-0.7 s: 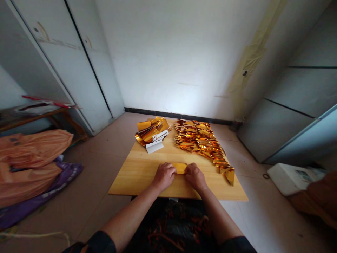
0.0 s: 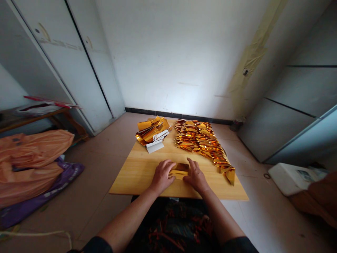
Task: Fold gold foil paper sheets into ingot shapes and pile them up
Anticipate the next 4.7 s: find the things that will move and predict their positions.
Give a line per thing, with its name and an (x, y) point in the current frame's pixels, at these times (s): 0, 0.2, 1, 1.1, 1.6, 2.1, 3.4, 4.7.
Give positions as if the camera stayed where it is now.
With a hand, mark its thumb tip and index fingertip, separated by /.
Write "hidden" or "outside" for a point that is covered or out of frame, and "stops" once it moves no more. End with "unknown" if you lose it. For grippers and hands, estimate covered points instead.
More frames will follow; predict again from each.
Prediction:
gold foil paper sheet with white backing: (180, 171) (179, 171) (178, 171) (179, 171) (178, 173) (179, 175) (179, 176) (178, 179)
left hand: (172, 175)/(176, 164) (172, 175)/(175, 160) (172, 175)/(173, 168) (171, 175)/(174, 167) (170, 179)/(174, 177) (174, 176)/(172, 179) (173, 174)/(177, 162) (172, 182)/(177, 176)
right hand: (187, 177)/(186, 159) (188, 177)/(187, 160) (184, 177)/(184, 173) (185, 177)/(185, 174) (188, 182)/(184, 179) (187, 176)/(187, 180) (186, 171)/(184, 171) (183, 184)/(182, 175)

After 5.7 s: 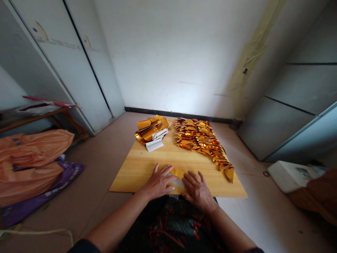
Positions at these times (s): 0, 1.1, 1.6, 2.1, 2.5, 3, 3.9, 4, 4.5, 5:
gold foil paper sheet with white backing: (178, 179) (179, 174) (178, 173) (179, 174) (179, 174) (179, 173) (179, 173) (178, 170) (178, 171) (176, 177)
left hand: (173, 188)/(177, 179) (176, 179)/(177, 181) (174, 181)/(178, 181) (176, 182)/(179, 184) (175, 183)/(178, 184) (176, 179)/(176, 182) (174, 179)/(180, 179) (173, 177)/(178, 178) (173, 190)/(177, 177) (172, 195)/(173, 186)
right hand: (183, 193)/(182, 179) (183, 178)/(183, 180) (181, 176)/(183, 179) (185, 177)/(183, 177) (185, 177)/(183, 176) (185, 176)/(182, 176) (185, 178)/(181, 178) (184, 180)/(179, 180) (177, 193)/(175, 183) (175, 195)/(172, 194)

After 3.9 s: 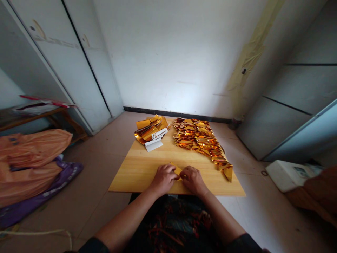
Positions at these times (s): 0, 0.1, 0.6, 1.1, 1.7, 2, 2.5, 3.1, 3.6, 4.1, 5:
gold foil paper sheet with white backing: (178, 172) (177, 169) (177, 170) (175, 176) (176, 167) (176, 162) stops
left hand: (173, 178)/(179, 179) (172, 176)/(177, 178) (172, 190)/(176, 176) (171, 194)/(172, 186) (172, 179)/(173, 177) (170, 175)/(174, 171) (171, 170)/(173, 171) stops
right hand: (184, 177)/(180, 177) (183, 179)/(178, 179) (176, 192)/(174, 182) (174, 194)/(172, 193) (175, 176)/(176, 178) (178, 167)/(177, 169) (179, 165)/(178, 167) (179, 165)/(178, 167) (179, 168)/(179, 168) (179, 166)/(179, 168) (182, 167)/(179, 167)

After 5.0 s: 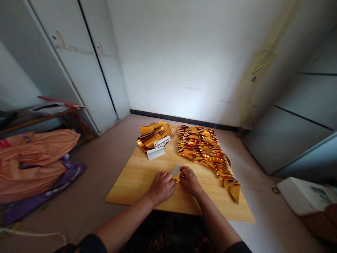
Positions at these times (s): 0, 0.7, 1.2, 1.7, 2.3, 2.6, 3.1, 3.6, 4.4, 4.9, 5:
left hand: (174, 184)/(176, 183) (176, 180)/(174, 182) (174, 181)/(176, 180) (174, 176)/(175, 178) (177, 179)/(175, 178) (178, 180)/(175, 178) (178, 179)/(176, 177) (176, 175)/(176, 176) (175, 180)/(179, 177) stops

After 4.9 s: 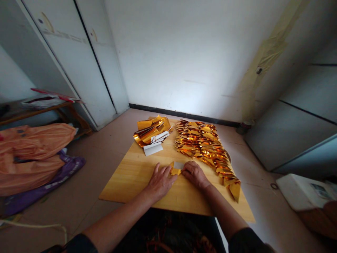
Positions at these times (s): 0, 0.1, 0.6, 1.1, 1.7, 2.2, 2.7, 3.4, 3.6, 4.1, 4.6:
left hand: (173, 180)/(176, 176) (172, 180)/(176, 176) (173, 180)/(176, 176) (173, 181)/(179, 174) (175, 173)/(175, 173) (171, 172)/(173, 173) (172, 175)/(172, 173) (173, 178)/(172, 174) stops
right hand: (183, 171)/(184, 173) (183, 170)/(184, 173) (185, 170)/(184, 171) (185, 170)/(183, 169) (184, 173)/(181, 175) (184, 179)/(180, 176) (179, 177)/(179, 178) (178, 177)/(176, 178) (178, 174)/(177, 176) (176, 172)/(177, 173) (176, 172)/(178, 172)

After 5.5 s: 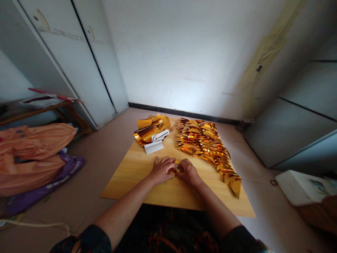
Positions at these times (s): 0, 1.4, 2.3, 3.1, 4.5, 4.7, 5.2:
left hand: (173, 176)/(175, 171) (170, 172)/(177, 167) (171, 175)/(171, 172) (169, 172)/(172, 171) (165, 165)/(169, 163) stops
right hand: (178, 172)/(179, 170) (177, 175)/(177, 177) (177, 175)/(178, 178) (177, 178)/(175, 177) (183, 168)/(181, 169) stops

